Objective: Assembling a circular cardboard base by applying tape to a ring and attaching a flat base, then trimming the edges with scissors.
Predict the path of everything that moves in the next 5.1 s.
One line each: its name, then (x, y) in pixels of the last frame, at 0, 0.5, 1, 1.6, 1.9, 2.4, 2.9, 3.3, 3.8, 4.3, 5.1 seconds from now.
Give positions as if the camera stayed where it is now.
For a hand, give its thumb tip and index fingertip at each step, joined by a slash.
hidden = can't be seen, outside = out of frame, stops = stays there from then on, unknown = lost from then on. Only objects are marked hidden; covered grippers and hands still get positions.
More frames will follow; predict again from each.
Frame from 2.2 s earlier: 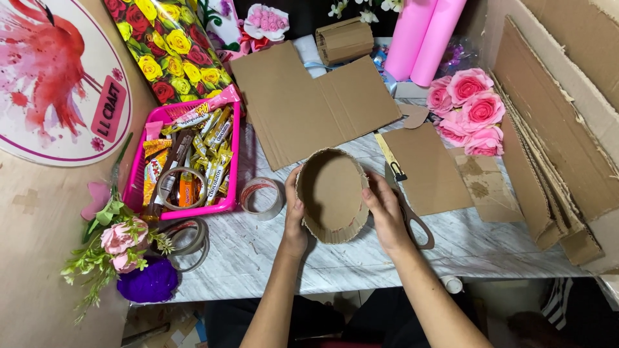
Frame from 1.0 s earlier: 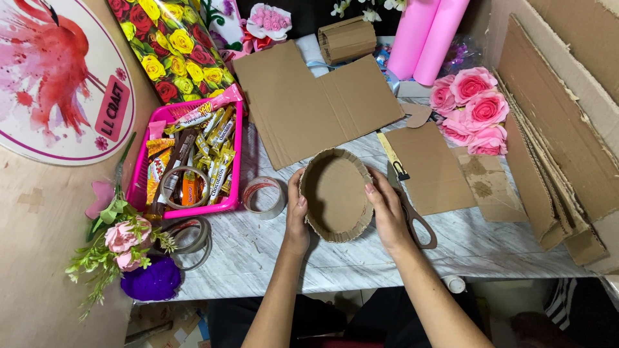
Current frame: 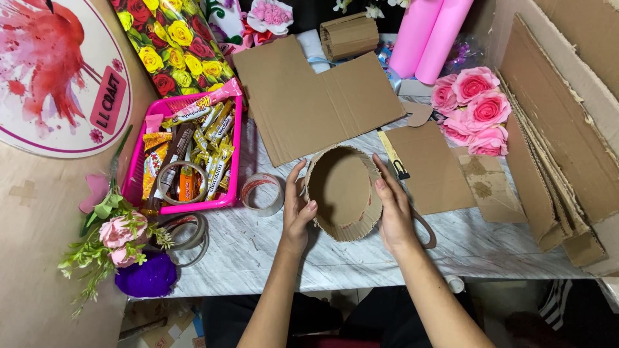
corrugated cardboard ring: (342, 193) (343, 192) (342, 191) (342, 190) (342, 189) (342, 190) (341, 189) (340, 187) (332, 185) (335, 183) (323, 185)
wide whitish tape roll with red-printed core: (263, 194) (263, 194) (263, 194) (263, 194) (263, 194) (263, 194) (263, 194) (263, 194) (263, 194) (268, 207) (289, 208)
left hand: (312, 203)/(301, 159) (313, 203)/(302, 160) (312, 199)/(302, 160) (310, 198)/(301, 160) (310, 197)/(302, 162) (308, 196)/(301, 161) (307, 196)/(301, 166) (309, 189)/(298, 163) (289, 199)/(284, 183) (259, 236)/(257, 225) (282, 227)/(293, 209)
right hand: (377, 180)/(376, 156) (377, 178)/(376, 153) (375, 178)/(373, 155) (378, 178)/(373, 158) (377, 178)/(372, 159) (377, 177)/(372, 160) (376, 177)/(370, 163) (383, 180)/(375, 173) (360, 167)/(354, 167) (364, 164)/(379, 164) (297, 230)/(297, 204)

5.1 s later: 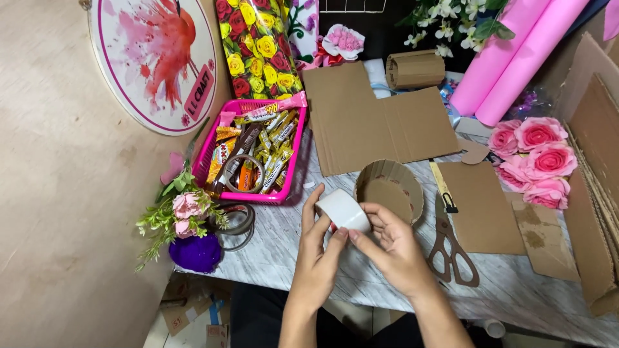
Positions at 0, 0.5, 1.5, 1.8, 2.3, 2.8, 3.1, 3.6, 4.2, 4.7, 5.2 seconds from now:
wide whitish tape roll with red-printed core: (342, 214) (346, 221) (353, 220) (350, 222) (343, 227) (334, 227) (341, 226) (341, 226) (337, 228) (340, 228) (333, 242)
left hand: (343, 227)/(353, 213) (338, 226)/(361, 207) (347, 235)/(350, 209) (346, 242)/(354, 226) (337, 244)/(341, 238) (330, 241)/(330, 233) (339, 243)/(339, 242) (339, 237)/(337, 236) (334, 237)/(332, 241) (340, 240)/(337, 241) (329, 242)/(310, 208)
right hand: (350, 235)/(352, 212) (353, 218)/(348, 206) (363, 242)/(357, 222) (361, 238)/(358, 237) (354, 244)/(349, 247) (344, 257)/(340, 257) (353, 238)/(348, 240) (354, 239)/(349, 236) (353, 242)/(344, 238) (357, 234)/(345, 237) (342, 254)/(334, 234)

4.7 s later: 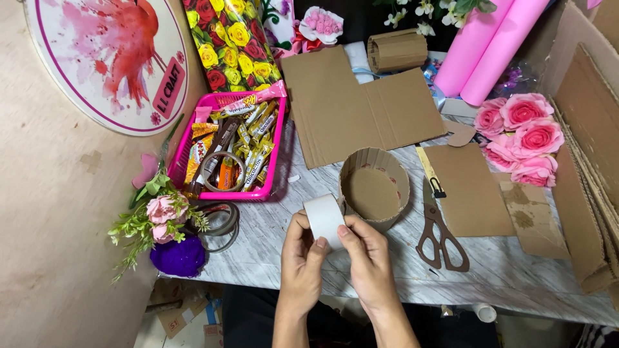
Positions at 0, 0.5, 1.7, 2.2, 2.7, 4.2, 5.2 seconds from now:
wide whitish tape roll with red-printed core: (325, 221) (317, 238) (326, 232) (319, 210) (309, 213) (297, 216) (308, 217)
left hand: (322, 235)/(321, 236) (310, 240)/(288, 204) (310, 237)/(323, 240) (304, 227)/(319, 224) (293, 227)/(311, 231) (283, 229)/(298, 231) (297, 229)/(289, 220)
right hand: (341, 228)/(330, 231) (325, 250)/(317, 229) (335, 197)/(318, 207) (326, 222)/(337, 192) (309, 231)/(303, 222) (298, 227)/(293, 207) (313, 229)/(307, 203)

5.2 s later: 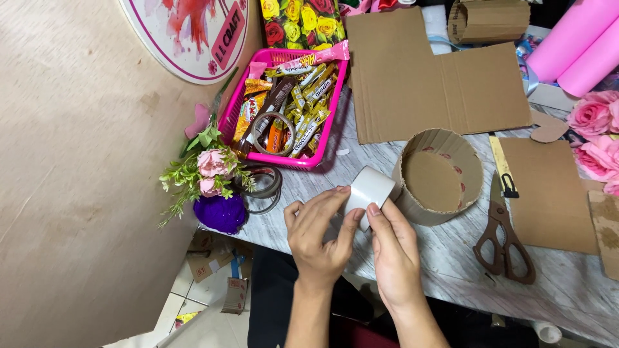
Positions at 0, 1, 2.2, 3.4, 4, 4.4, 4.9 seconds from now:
wide whitish tape roll with red-printed core: (368, 195) (357, 190) (347, 206) (346, 212) stops
left hand: (357, 207)/(349, 195) (332, 190)/(333, 194) (329, 207)/(331, 215) (327, 219)/(329, 218) (332, 220)/(331, 216) (326, 214)/(329, 217) (328, 224)/(327, 211)
right hand: (372, 209)/(366, 180) (355, 196)/(341, 184) (355, 212)/(339, 205) (356, 213)/(344, 217) (350, 212)/(343, 223) stops

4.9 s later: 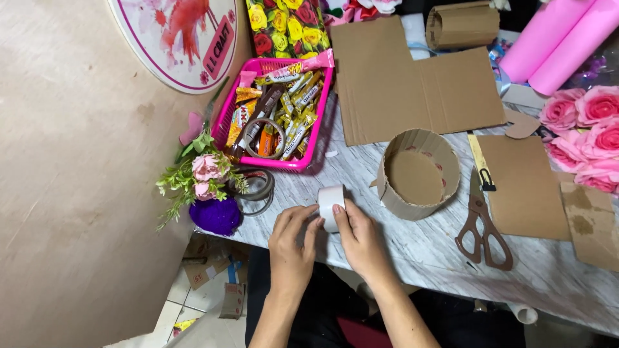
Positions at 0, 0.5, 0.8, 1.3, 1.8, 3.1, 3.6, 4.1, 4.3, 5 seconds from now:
wide whitish tape roll with red-printed core: (333, 208) (331, 209) (331, 209) (331, 209) (325, 211) (330, 222) (357, 230) (380, 247) (406, 256) (486, 261)
left hand: (318, 219)/(317, 207) (312, 214)/(314, 217) (315, 222)/(320, 225) (319, 222)/(319, 215) (313, 226)/(316, 227) (320, 219)/(316, 223) (341, 217)/(339, 219) (362, 214)/(360, 217) (402, 230)/(390, 226) (418, 217)/(425, 188)
right hand: (336, 210)/(334, 219) (332, 213)/(333, 223) (329, 217)/(333, 227) (332, 213)/(332, 225) (326, 219)/(328, 223) (326, 233)/(322, 214) (350, 225)/(355, 202) (377, 230)/(369, 225) (404, 241)/(399, 236) (488, 227)/(482, 231)

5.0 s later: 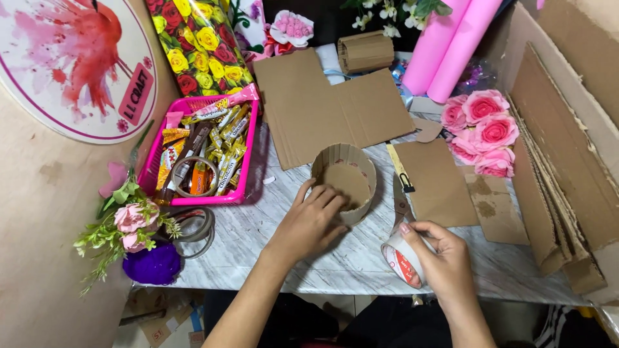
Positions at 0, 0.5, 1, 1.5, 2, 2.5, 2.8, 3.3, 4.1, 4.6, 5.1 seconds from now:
corrugated cardboard ring: (343, 184) (346, 181) (342, 180) (329, 200) (325, 223) (320, 224) (319, 224) (320, 225) (313, 226) (315, 226) (318, 220)
wide whitish tape roll with red-printed core: (406, 259) (410, 258) (419, 259) (412, 264) (392, 265) (369, 257) (367, 257) (367, 256) (357, 253) (356, 251) (358, 243)
left hand: (347, 229)/(347, 202) (381, 225)/(357, 210) (355, 212)/(363, 208) (358, 243)/(331, 241) (341, 253)/(330, 261) (334, 258)/(334, 255) (331, 258)/(330, 256) (333, 251)/(335, 247) (325, 233)/(328, 239) (331, 254)/(330, 242) (333, 243)/(329, 236)
right hand: (402, 229)/(400, 233) (412, 225)/(410, 233) (421, 226)/(418, 230) (408, 234)/(403, 232) (358, 246)/(367, 252) (337, 247)/(360, 254) (337, 248)/(358, 253) (337, 248)/(361, 251) (326, 257)/(346, 240) (333, 269)/(345, 233) (327, 263)/(350, 239)

